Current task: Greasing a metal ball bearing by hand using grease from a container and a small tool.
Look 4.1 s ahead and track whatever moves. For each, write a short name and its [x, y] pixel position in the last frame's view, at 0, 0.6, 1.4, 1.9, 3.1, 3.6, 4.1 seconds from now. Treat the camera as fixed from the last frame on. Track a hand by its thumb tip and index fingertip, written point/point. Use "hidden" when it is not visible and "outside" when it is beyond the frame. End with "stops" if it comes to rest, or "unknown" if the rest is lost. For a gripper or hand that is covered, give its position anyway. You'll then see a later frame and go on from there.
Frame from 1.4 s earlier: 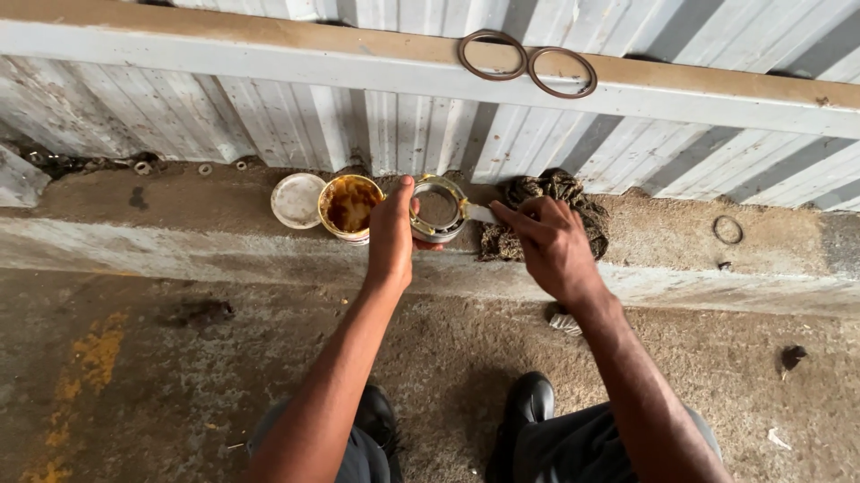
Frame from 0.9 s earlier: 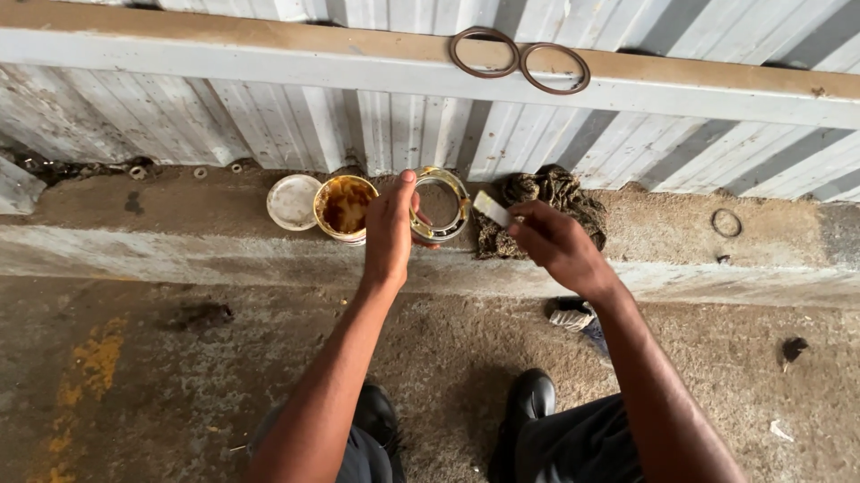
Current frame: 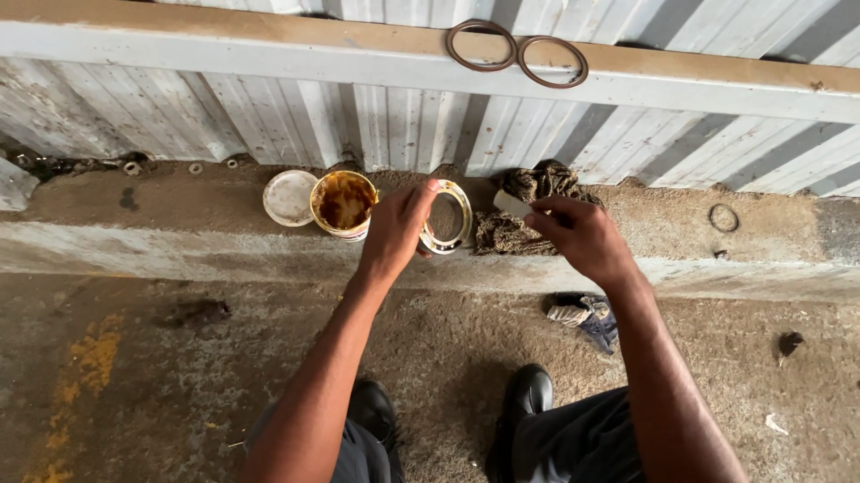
metal ball bearing: [442, 216] [330, 174] [294, 177] [295, 178] [391, 184] stops
flat metal grease spatula: [523, 209] [450, 216] [356, 205] [364, 197] [467, 190] [460, 200] [461, 199]
left hand: [432, 186]/[428, 222] [289, 164]/[318, 163] [241, 178]/[272, 169] [243, 177]/[277, 171] [359, 177]/[383, 194] [362, 176]/[383, 189] [367, 178]/[388, 178]
right hand: [534, 223]/[533, 213] [443, 225]/[439, 220] [357, 211]/[350, 201] [371, 193]/[359, 193] [505, 212]/[488, 196] [504, 211]/[478, 207] [498, 220]/[482, 208]

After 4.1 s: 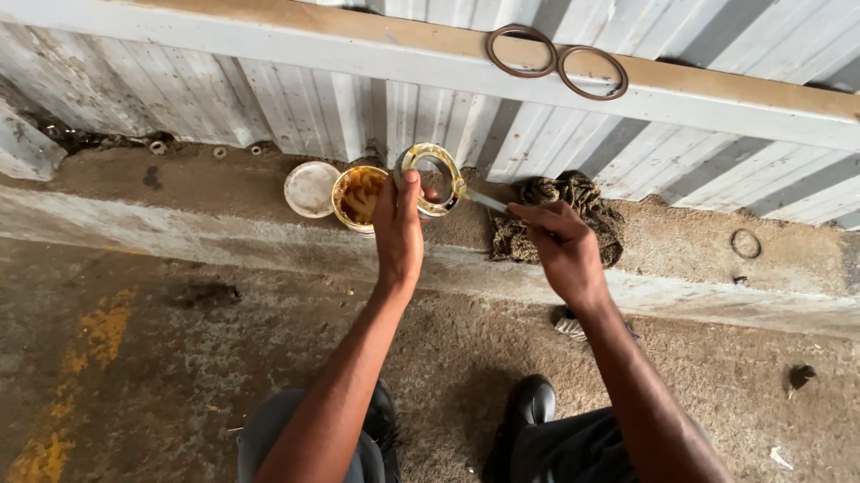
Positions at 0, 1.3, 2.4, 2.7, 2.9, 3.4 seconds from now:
metal ball bearing: [429, 178] [414, 177] [422, 181] [443, 194] [428, 187] [472, 198]
flat metal grease spatula: [494, 204] [479, 205] [517, 205] [507, 206] [523, 212] [538, 191]
left hand: [405, 175]/[423, 177] [391, 179]/[407, 182] [391, 177]/[409, 190] [410, 181]/[425, 197] [395, 176]/[412, 190] [451, 189]/[462, 199]
right hand: [531, 228]/[516, 215] [516, 233]/[498, 216] [565, 223]/[540, 210] [560, 224]/[533, 211] [569, 220]/[547, 215] [551, 234]/[533, 210]

